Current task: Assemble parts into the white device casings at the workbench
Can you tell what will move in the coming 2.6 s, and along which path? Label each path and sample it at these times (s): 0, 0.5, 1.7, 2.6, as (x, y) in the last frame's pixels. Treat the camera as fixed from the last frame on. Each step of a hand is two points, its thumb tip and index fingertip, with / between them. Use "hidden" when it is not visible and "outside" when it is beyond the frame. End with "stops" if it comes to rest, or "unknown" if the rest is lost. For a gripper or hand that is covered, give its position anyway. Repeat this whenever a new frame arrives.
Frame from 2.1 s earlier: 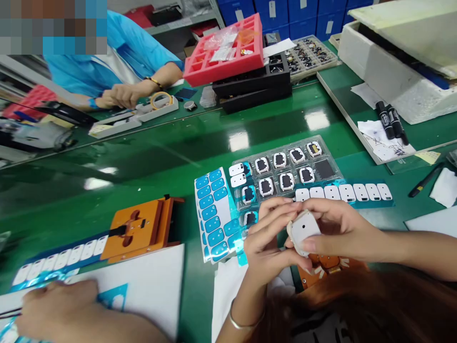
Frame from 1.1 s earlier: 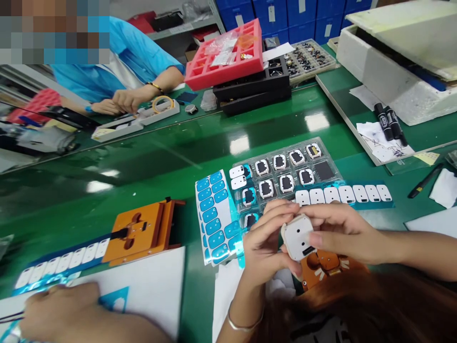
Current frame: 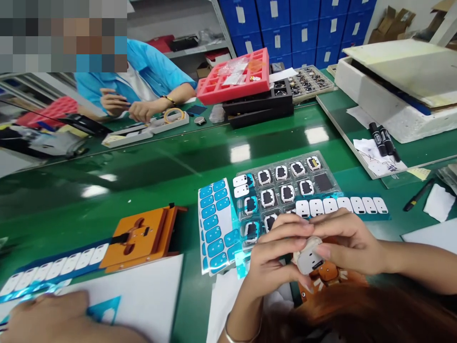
right hand: (312, 252)/(300, 262) (314, 254)/(308, 264) (314, 256)/(314, 267) (308, 256)/(312, 267)

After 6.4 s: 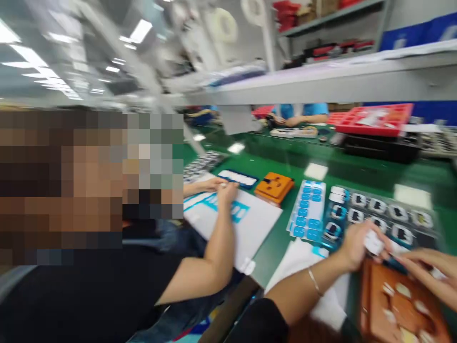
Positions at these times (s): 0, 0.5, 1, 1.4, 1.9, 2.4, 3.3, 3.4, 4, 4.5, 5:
white device casing: (373, 243) (379, 252) (385, 258) (384, 257) (381, 252) (378, 254) (386, 263) (386, 264) (389, 261) (384, 253) (385, 253)
white cover plate with holes: hidden hidden hidden hidden hidden hidden hidden hidden (420, 260) (412, 249) hidden
left hand: (375, 213)/(386, 245) (385, 227)/(388, 258) (391, 232)/(389, 269) (386, 229)/(388, 264) (380, 220)/(382, 255) (374, 218)/(386, 261) (373, 242)/(399, 290) (373, 242)/(397, 289) (380, 238)/(398, 281) (367, 219)/(392, 254) (364, 223)/(390, 254)
right hand: (389, 254)/(385, 253) (398, 260)/(382, 254) (393, 254)/(386, 261) (403, 259)/(391, 265) (410, 269)/(394, 274) (442, 269)/(436, 271) (395, 272)/(399, 262) (397, 267)/(401, 265) (399, 259)/(399, 250) (400, 260)/(394, 237) (409, 255)/(407, 254)

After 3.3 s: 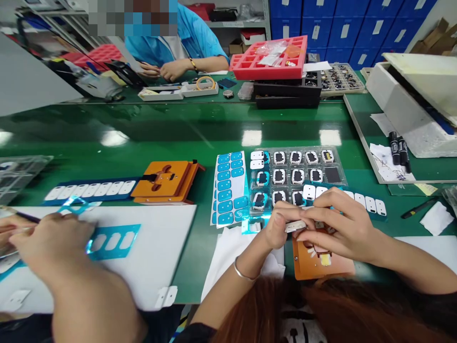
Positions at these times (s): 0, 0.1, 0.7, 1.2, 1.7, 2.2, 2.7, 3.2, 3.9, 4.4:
white device casing: (295, 227) (296, 227) (297, 224) (292, 217) (294, 216) (302, 215) (301, 213) (300, 214) (290, 209) (300, 213)
white cover plate with holes: hidden hidden (320, 209) (314, 200) hidden hidden hidden hidden hidden hidden
left hand: (276, 216)/(313, 236) (276, 216)/(312, 236) (281, 209)/(310, 232) (270, 189)/(302, 211) (267, 196)/(301, 211) (303, 223)/(305, 212) (298, 221)/(304, 210) (299, 222)/(302, 206) (272, 183)/(293, 198) (284, 205)/(302, 201)
right hand: (301, 234)/(304, 221) (303, 228)/(306, 223) (304, 218)/(304, 207) (307, 214)/(298, 197) (312, 208)/(311, 208) (311, 208)/(308, 214) (311, 209)/(309, 215) (312, 208)/(312, 218) (326, 201)/(322, 206) (312, 205)/(306, 208)

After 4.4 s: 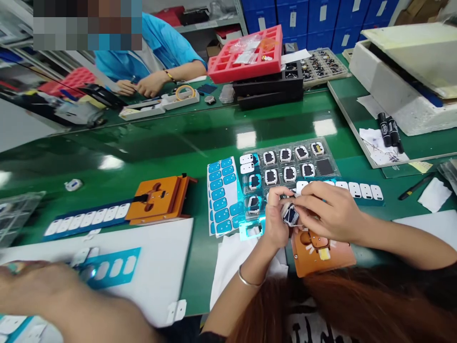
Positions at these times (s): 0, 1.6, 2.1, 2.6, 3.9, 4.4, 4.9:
white device casing: (289, 213) hidden hidden (297, 193) (289, 213) (291, 211) (279, 213)
left hand: (269, 209)/(291, 200) (307, 203)/(304, 187) (306, 202)/(304, 183) (303, 202)/(300, 191) (273, 208)/(289, 195) (275, 207)/(291, 193) (244, 220)/(280, 204)

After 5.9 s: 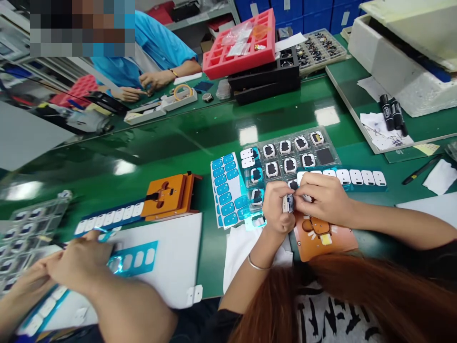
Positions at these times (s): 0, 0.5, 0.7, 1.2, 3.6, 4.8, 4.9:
white device casing: (288, 204) (292, 204) (292, 205) (273, 194) (271, 188) (287, 198) (287, 197)
thin white stick: (307, 198) (310, 199) (312, 200) (315, 201) hidden (325, 204) hidden
left hand: (282, 222)/(294, 194) (295, 223)/(298, 194) (296, 224)/(298, 193) (262, 211)/(279, 186) (247, 175)/(274, 182) (306, 189)/(302, 199) (307, 189)/(302, 199)
right hand: (298, 193)/(298, 202) (301, 191)/(303, 202) (302, 191)/(304, 202) (311, 183)/(309, 193) unknown

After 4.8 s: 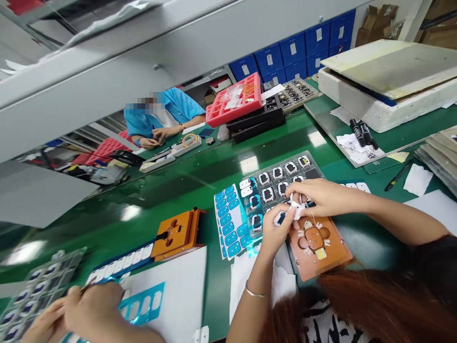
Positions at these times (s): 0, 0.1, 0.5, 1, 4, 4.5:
white device casing: (280, 218) (279, 217) (279, 217) (269, 213) hidden hidden
left hand: (295, 208)/(294, 217) (295, 207)/(294, 218) (295, 207)/(294, 213) (284, 202)/(284, 206) unknown
right hand: (302, 214)/(289, 201) (305, 212)/(295, 199) (296, 205)/(298, 209) (296, 222)/(295, 218) (307, 201)/(312, 192) (307, 203)/(312, 195)

